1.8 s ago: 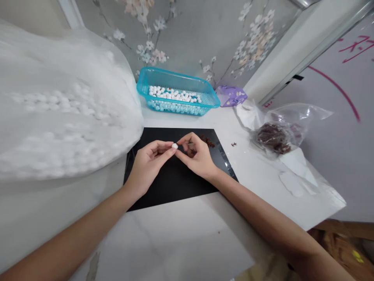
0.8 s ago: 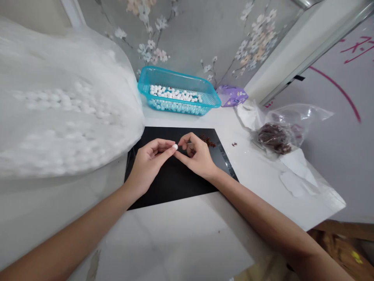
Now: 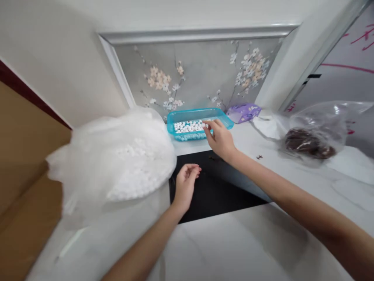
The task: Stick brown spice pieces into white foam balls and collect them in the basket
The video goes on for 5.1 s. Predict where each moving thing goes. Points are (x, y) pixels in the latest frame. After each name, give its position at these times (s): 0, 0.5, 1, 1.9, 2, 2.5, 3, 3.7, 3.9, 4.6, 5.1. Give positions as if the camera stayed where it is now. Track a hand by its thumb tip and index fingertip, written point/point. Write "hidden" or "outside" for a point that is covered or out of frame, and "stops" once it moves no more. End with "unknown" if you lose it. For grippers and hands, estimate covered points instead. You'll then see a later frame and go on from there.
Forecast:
white foam ball: hidden hidden hidden (208, 167) (207, 167) (207, 166) (213, 169) (215, 170) stops
small brown spice piece: hidden hidden hidden hidden hidden hidden (227, 160) (223, 167) stops
right hand: (204, 129)/(201, 125) (146, 154)/(149, 154) (141, 154)/(144, 152) (226, 163)/(220, 155) (238, 156)/(232, 152) (244, 155)/(241, 156) (229, 161)/(228, 162) (223, 166)/(223, 170) (222, 169)/(223, 171) stops

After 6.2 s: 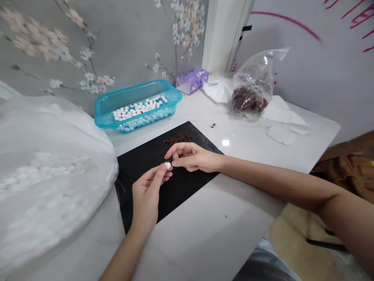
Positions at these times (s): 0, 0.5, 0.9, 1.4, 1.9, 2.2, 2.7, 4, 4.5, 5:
white foam ball: (168, 165) (170, 167) (170, 167) (170, 166) (169, 167) (155, 123) hidden hidden hidden hidden
white foam ball: hidden hidden hidden hidden hidden hidden hidden (139, 164) (156, 163) (157, 163)
left hand: (166, 167)/(168, 165) (167, 169)/(169, 167) (168, 168)/(171, 168) (168, 168)/(171, 168) (168, 168)/(170, 165) (158, 167)/(165, 167) (159, 170)/(165, 172) (133, 170)/(145, 164) (156, 165)/(154, 162) (157, 165)/(154, 162)
right hand: (173, 166)/(167, 160) (171, 173)/(175, 169) (171, 171)/(174, 168) (172, 172)/(176, 168) (172, 172)/(167, 166) (157, 127)/(154, 122) (71, 159)/(68, 160) (140, 168)/(139, 163) (181, 149)/(176, 148) (185, 158)/(185, 161)

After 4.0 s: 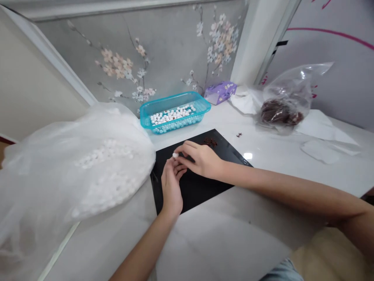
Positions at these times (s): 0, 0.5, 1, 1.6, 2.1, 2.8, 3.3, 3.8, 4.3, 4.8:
white foam ball: (175, 155) (187, 158) (188, 158) (194, 159) (195, 160) (196, 161) (196, 162) (197, 163) (197, 160) (196, 160)
small brown spice piece: (212, 160) (212, 160) (210, 157) (199, 157) (200, 158) (200, 159) (200, 160) (201, 161) (201, 159) hidden
left hand: (171, 160)/(179, 157) (188, 158)/(185, 157) (189, 159)/(185, 157) (196, 162)/(192, 157) (196, 163)/(193, 157) (197, 165)/(193, 158) (197, 166)/(193, 160) (199, 167)/(195, 162) (197, 163)/(194, 159) (195, 161)/(196, 161)
right hand: (177, 159)/(175, 155) (210, 149)/(205, 147) (212, 158)/(211, 161) (202, 155)/(201, 158) (202, 157)/(203, 160) (201, 158)/(201, 161) (201, 159)/(204, 161) (201, 161)/(204, 162) (202, 157)/(205, 158) (199, 166)/(200, 159)

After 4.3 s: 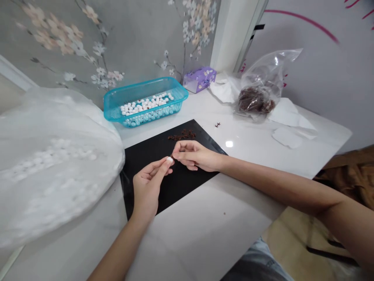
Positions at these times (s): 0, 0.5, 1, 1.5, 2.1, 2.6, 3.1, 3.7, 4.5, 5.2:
right hand: (174, 156)/(178, 156) (171, 166)/(172, 157) (174, 164)/(176, 167) (175, 165)/(174, 166) (174, 164)/(173, 160) (174, 163)/(173, 158) (176, 166)/(179, 169) (174, 164)/(173, 158) (174, 162)/(174, 157) (175, 165)/(171, 162)

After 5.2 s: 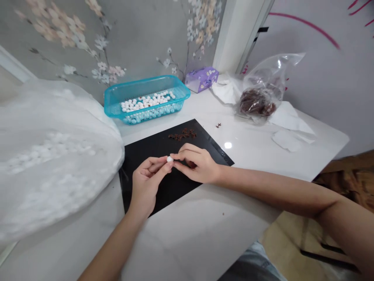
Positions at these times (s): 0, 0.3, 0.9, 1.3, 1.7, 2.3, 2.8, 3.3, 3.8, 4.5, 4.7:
white foam ball: (169, 159) (169, 127) hidden hidden hidden hidden hidden hidden hidden hidden hidden
white foam ball: hidden hidden hidden (95, 144) (158, 160) (185, 129) (183, 129) (187, 130) (188, 131) (191, 132) (191, 132)
left hand: (173, 165)/(167, 160) (160, 159)/(159, 153) (151, 164)/(157, 166) (151, 167)/(155, 167) (160, 162)/(163, 159) (187, 129)/(186, 132) (183, 129)/(185, 131) (191, 129)/(190, 132) (192, 130)/(190, 132) (195, 133)/(190, 128) (196, 133)/(191, 128)
right hand: (175, 164)/(171, 160) (170, 131)/(165, 124) (85, 155)/(81, 159) (98, 153)/(95, 147) (173, 161)/(164, 152) (197, 131)/(194, 133) (196, 129)/(197, 131) (199, 124)/(200, 128) (199, 129)/(198, 129) (201, 127)/(203, 123) (200, 128)/(203, 124)

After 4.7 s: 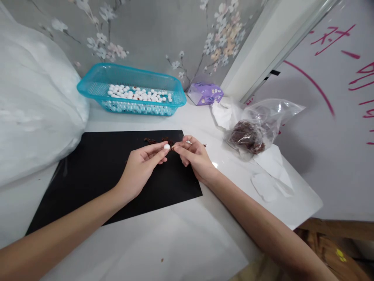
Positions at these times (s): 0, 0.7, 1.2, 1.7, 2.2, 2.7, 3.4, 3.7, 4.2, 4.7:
white foam ball: (167, 147) (167, 150) (167, 150) (169, 150) (171, 155) (162, 144) (43, 50) hidden hidden hidden
small brown spice piece: (172, 148) (172, 149) (171, 149) (173, 150) (174, 157) hidden hidden hidden hidden hidden
left hand: (170, 150)/(170, 142) (171, 153)/(170, 147) (170, 154)/(170, 147) (171, 155)/(171, 146) (173, 161)/(173, 152) (165, 145)/(165, 144) (86, 79)/(86, 77) outside (16, 120)/(1, 122) (126, 135)/(121, 128)
right hand: (177, 147)/(184, 142) (174, 148)/(186, 148) (174, 148)/(183, 149) (175, 151)/(176, 150) (174, 157)/(177, 156) (173, 151)/(173, 146) (174, 151)/(171, 153) (171, 156)/(168, 155) (173, 153)/(172, 154) (174, 149)/(171, 151)

